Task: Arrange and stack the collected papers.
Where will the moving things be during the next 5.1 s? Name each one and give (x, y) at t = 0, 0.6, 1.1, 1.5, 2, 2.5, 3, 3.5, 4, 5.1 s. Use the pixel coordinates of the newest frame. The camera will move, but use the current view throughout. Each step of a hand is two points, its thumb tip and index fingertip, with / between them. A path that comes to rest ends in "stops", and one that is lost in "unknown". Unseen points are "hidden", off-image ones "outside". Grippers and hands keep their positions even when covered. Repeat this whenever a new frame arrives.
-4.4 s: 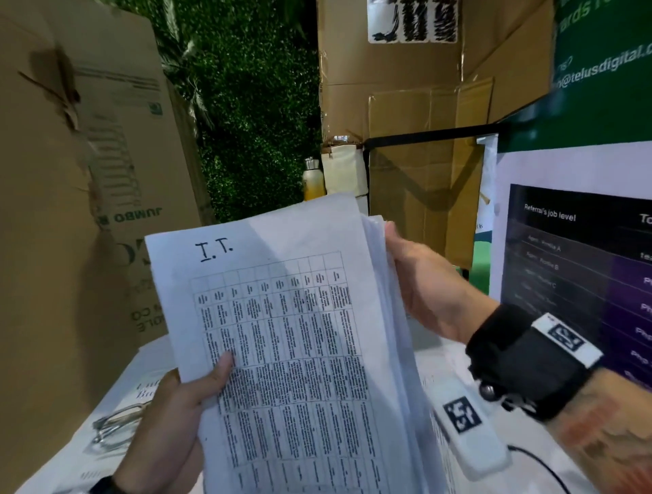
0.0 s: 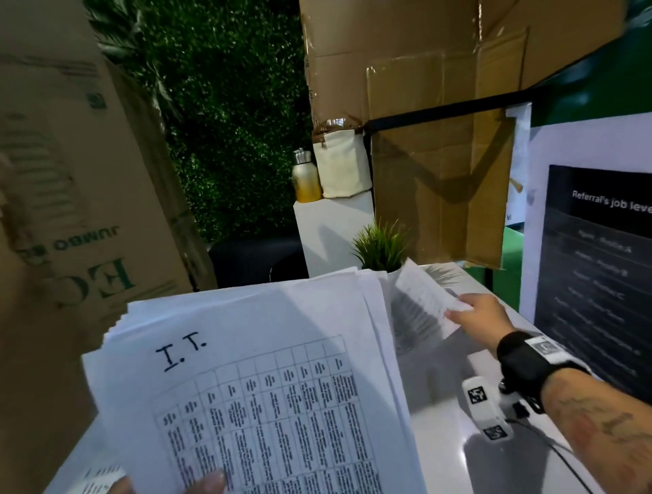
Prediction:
stack of printed papers marked I.T.: hidden (328, 439) (318, 489) outside outside outside outside outside outside outside
loose printed sheet marked H.R.: (421, 308) (494, 386) (468, 448) (510, 444) outside outside (520, 481) (487, 384) (432, 270) hidden
right hand: (446, 316)/(452, 311) (421, 274)/(400, 278) outside/(415, 420) outside/(418, 414) (422, 493)/(397, 391) outside/(419, 467) (507, 419)/(482, 432) (488, 433)/(443, 386) (418, 444)/(409, 407) outside/(387, 415)

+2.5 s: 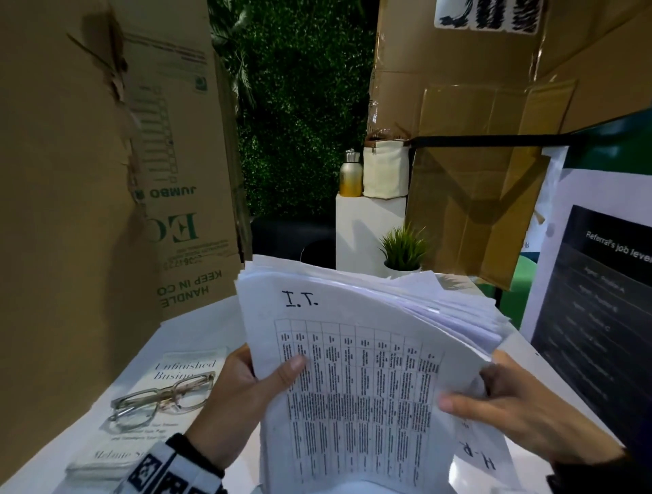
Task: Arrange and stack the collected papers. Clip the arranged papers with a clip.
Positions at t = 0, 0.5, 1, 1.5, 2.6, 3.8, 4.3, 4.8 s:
stack of printed papers marked I.T.: (359, 392) (356, 386) (357, 382) (351, 381) (357, 385) (365, 402) (360, 396) (373, 338)
loose printed sheet marked H.R.: (481, 433) (481, 392) (472, 334) (451, 259) hidden hidden hidden hidden
left hand: (308, 377)/(311, 340) (304, 369)/(308, 336) (299, 356)/(304, 330) (298, 352)/(302, 325) (304, 342)/(306, 303) (338, 394)/(329, 392) (323, 401)/(332, 399) (284, 331)/(281, 315)
right hand: (439, 402)/(418, 372) (480, 357)/(463, 363) (467, 357)/(443, 335) (418, 367)/(416, 347) (423, 390)/(404, 341) (310, 386)/(319, 231) (326, 363)/(299, 244) (466, 294)/(462, 273)

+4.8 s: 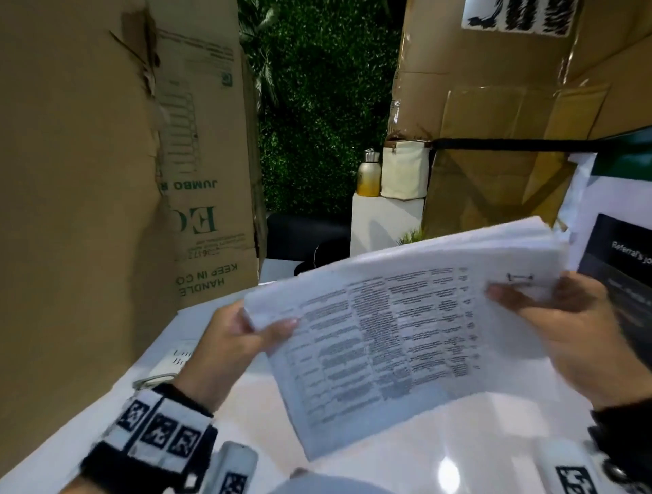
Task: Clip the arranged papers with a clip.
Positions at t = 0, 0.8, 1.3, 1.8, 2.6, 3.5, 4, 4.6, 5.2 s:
stack of printed papers marked I.T.: (392, 336) (386, 410) (348, 387) (407, 416) (327, 427) (336, 445) (338, 428) (347, 431) (361, 425)
black binder clip: hidden hidden hidden (303, 335) (303, 335) (326, 339) (363, 338) (366, 355) (362, 346)
left hand: (304, 324)/(301, 308) (324, 418)/(328, 371) unknown
right hand: (489, 297)/(486, 276) (463, 400)/(455, 366) (488, 362)/(459, 364) (456, 368)/(446, 347) (332, 329)/(335, 327) (328, 342)/(320, 323) (365, 349)/(377, 340) (362, 369)/(375, 355) (372, 359)/(369, 361)

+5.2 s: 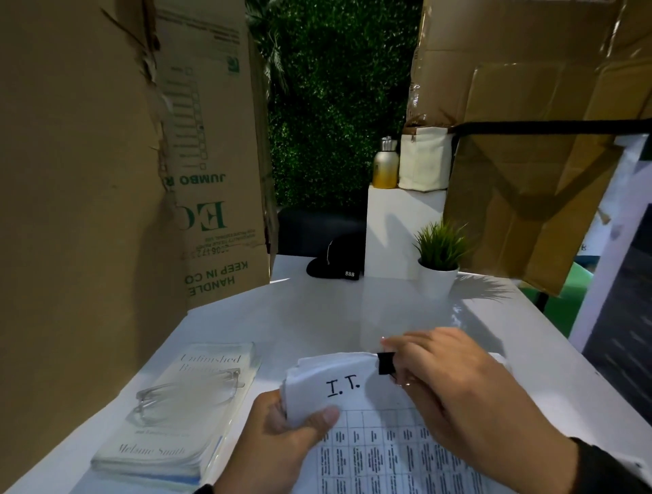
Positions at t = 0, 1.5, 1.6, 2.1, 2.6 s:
stack of printed papers marked I.T.: (387, 453) outside outside (405, 406) (397, 336)
black binder clip: (387, 363) (414, 397) (414, 400) (405, 339) (394, 294)
left hand: (345, 423)/(325, 401) (402, 480)/(399, 412) outside (375, 484)/(397, 452) (369, 389)/(370, 381)
right hand: (399, 379)/(396, 381) (468, 444)/(464, 401) outside/(446, 484) outside/(433, 460) (443, 405)/(419, 377)

